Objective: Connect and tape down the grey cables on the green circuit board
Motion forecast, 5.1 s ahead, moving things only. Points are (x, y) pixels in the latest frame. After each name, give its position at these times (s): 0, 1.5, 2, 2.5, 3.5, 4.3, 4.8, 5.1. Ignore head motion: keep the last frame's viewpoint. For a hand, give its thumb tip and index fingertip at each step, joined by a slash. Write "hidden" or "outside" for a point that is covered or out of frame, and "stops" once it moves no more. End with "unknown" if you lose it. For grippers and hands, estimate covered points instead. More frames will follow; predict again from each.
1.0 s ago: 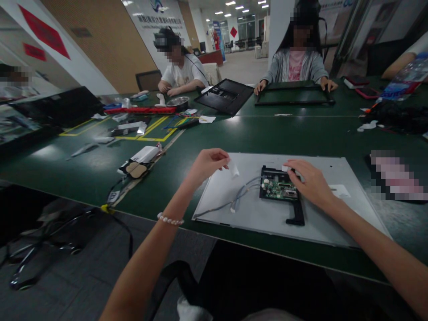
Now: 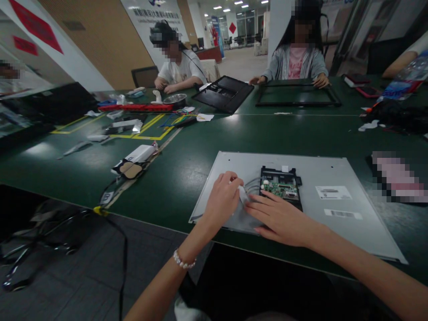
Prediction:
grey metal display panel: (286, 199) (286, 199) (286, 199) (285, 200) (280, 197) (279, 195) (278, 191) (277, 190)
long white tape strip: (243, 194) (242, 194) (243, 198) (242, 194) (254, 186) stops
left hand: (235, 189)/(243, 186) (243, 200)/(243, 187) (248, 205)/(243, 188) (243, 200)/(240, 187) (238, 205)/(224, 192) (265, 210)/(254, 196) (298, 215)/(287, 201) (307, 216)/(296, 202)
right hand: (255, 231)/(244, 213) (257, 241)/(247, 216) (297, 231)/(283, 208) (376, 226)/(375, 207) (357, 239)/(352, 209) (346, 248)/(332, 211) (335, 240)/(323, 207) (331, 238)/(321, 205)

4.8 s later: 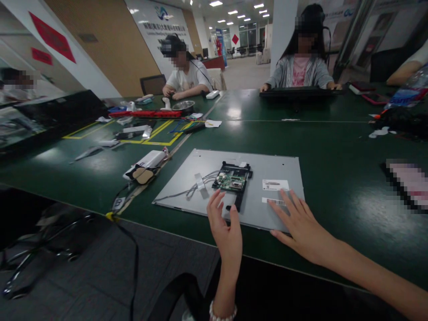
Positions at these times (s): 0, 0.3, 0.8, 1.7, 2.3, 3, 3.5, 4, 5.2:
green circuit board in black bracket: (231, 180) (231, 180) (231, 177) (217, 162) stops
long white tape strip: (200, 182) (200, 182) (200, 182) (200, 182) (200, 182) (200, 182) (200, 182) hidden (219, 126)
small white tape piece: (243, 165) (243, 165) (243, 165) (243, 165) (243, 165) (243, 149) (238, 145) (231, 138) (231, 138)
left hand: (233, 207)/(225, 195) (241, 208)/(233, 195) (248, 200)/(242, 183) (226, 171)/(225, 161) (226, 163)/(224, 155) (243, 152)/(237, 149) (244, 149)/(238, 145) (219, 148)/(214, 148) (220, 138)/(215, 133)
right hand: (273, 231)/(270, 203) (270, 230)/(269, 201) (262, 221)/(264, 196) (262, 199)/(257, 185) stops

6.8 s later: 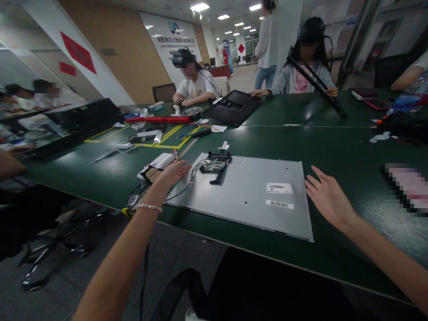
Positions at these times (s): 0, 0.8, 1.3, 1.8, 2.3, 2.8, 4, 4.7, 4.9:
grey metal display panel: (243, 191) (275, 201) (289, 204) (291, 204) (293, 200) stops
green circuit board in black bracket: (215, 165) (215, 165) (215, 165) (215, 165) (253, 171) (255, 171) (282, 188) stops
small white tape piece: (225, 143) (225, 143) (225, 143) (225, 143) (225, 143) (225, 143) (225, 143) (225, 143) (215, 137)
left hand: (186, 163)/(189, 163) (209, 170)/(210, 169) (226, 178)/(224, 169) (230, 183)/(227, 170) (240, 182)/(237, 157) (246, 181)/(251, 152) (267, 202)/(273, 166) (218, 148)/(218, 148) (218, 148)/(218, 150)
right hand: (319, 176)/(313, 166) (367, 185)/(358, 176) (363, 199)/(362, 186) (351, 203)/(355, 183) (328, 188)/(326, 168) (310, 188)/(308, 172) (299, 201)/(295, 169) stops

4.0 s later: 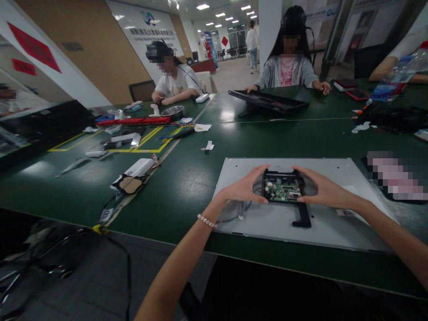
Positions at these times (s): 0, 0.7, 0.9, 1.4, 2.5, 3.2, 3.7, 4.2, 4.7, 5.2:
green circuit board in black bracket: (283, 188) (281, 188) (281, 187) (280, 187) (284, 189) (291, 186) (290, 186) (293, 185) (293, 185) (282, 186)
long white tape strip: (208, 146) (209, 146) (209, 144) (221, 153) (232, 172) stops
small white tape piece: (210, 143) (210, 143) (208, 141) (219, 150) hidden (290, 166) (290, 165) (290, 166) stops
left hand: (267, 203)/(270, 165) (209, 150)/(210, 149) (210, 149)/(210, 151) (218, 157)/(221, 159) (268, 166)/(270, 168) (286, 170)/(285, 174) (283, 171)/(288, 165) (287, 177)/(288, 175) (286, 177)/(290, 171) (248, 159)/(251, 150)
right hand: (299, 198)/(293, 166) (299, 198)/(293, 167) (299, 198)/(293, 167) (299, 197)/(293, 168) (298, 197)/(295, 164) (298, 195)/(298, 160) (297, 194)/(298, 160) (297, 195)/(298, 161) (297, 194)/(298, 161) (300, 189)/(300, 161)

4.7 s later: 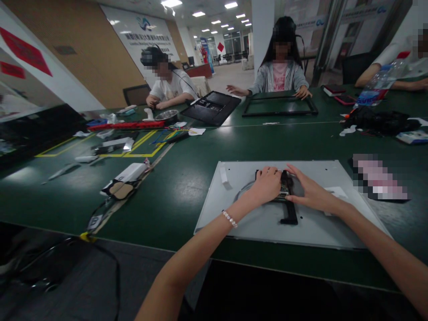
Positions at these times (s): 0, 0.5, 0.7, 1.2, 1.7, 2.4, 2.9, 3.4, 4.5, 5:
green circuit board in black bracket: (282, 188) (270, 190) stops
long white tape strip: (224, 177) (224, 175) (224, 175) (226, 180) (243, 199) (240, 195) (242, 200) (243, 204) (160, 181) (160, 181)
left hand: (277, 180)/(281, 175) (240, 163)/(243, 154) (225, 170)/(226, 161) (223, 169)/(226, 169) (234, 188)/(237, 186) (240, 204)/(245, 199) (241, 204)/(243, 200) (244, 205)/(240, 194) (232, 205)/(221, 188) (222, 210)/(214, 195)
right hand: (288, 197)/(288, 165) (291, 192)/(289, 164) (292, 188)/(289, 164) (293, 188)/(288, 164) (278, 204)/(264, 184) (251, 219)/(243, 210) (249, 254)/(244, 215) (251, 260)/(248, 219) (369, 208)/(368, 195) (362, 208)/(358, 196)

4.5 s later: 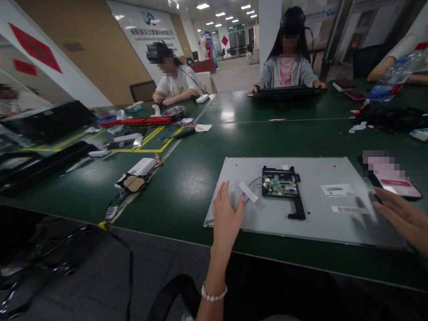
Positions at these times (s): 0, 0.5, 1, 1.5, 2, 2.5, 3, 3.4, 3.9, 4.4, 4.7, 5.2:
grey metal display panel: (290, 197) (285, 197) (258, 192) (230, 188) (213, 183) (210, 186) stops
green circuit board in black bracket: (280, 185) (280, 185) (280, 185) (280, 185) (280, 185) (197, 170) (194, 160) (192, 160) (197, 163) stops
small white tape piece: (286, 167) (286, 167) (286, 167) (286, 167) (286, 167) (286, 167) hidden hidden hidden hidden (203, 141) (206, 149)
left hand: (240, 198)/(230, 182) (231, 203)/(223, 189) (337, 238)/(327, 209) (301, 223)/(292, 198) (268, 215)/(265, 193) (213, 180)/(211, 169) (207, 167)/(207, 160) (205, 160)/(203, 155) (205, 155)/(210, 150) (202, 152)/(208, 150) (199, 142)/(204, 141) (189, 148)/(193, 146)
right hand: (377, 205)/(376, 192) (370, 204)/(366, 193) (328, 208)/(322, 191) (294, 206)/(286, 187) (264, 200)/(255, 186) (254, 201)/(249, 185) unknown

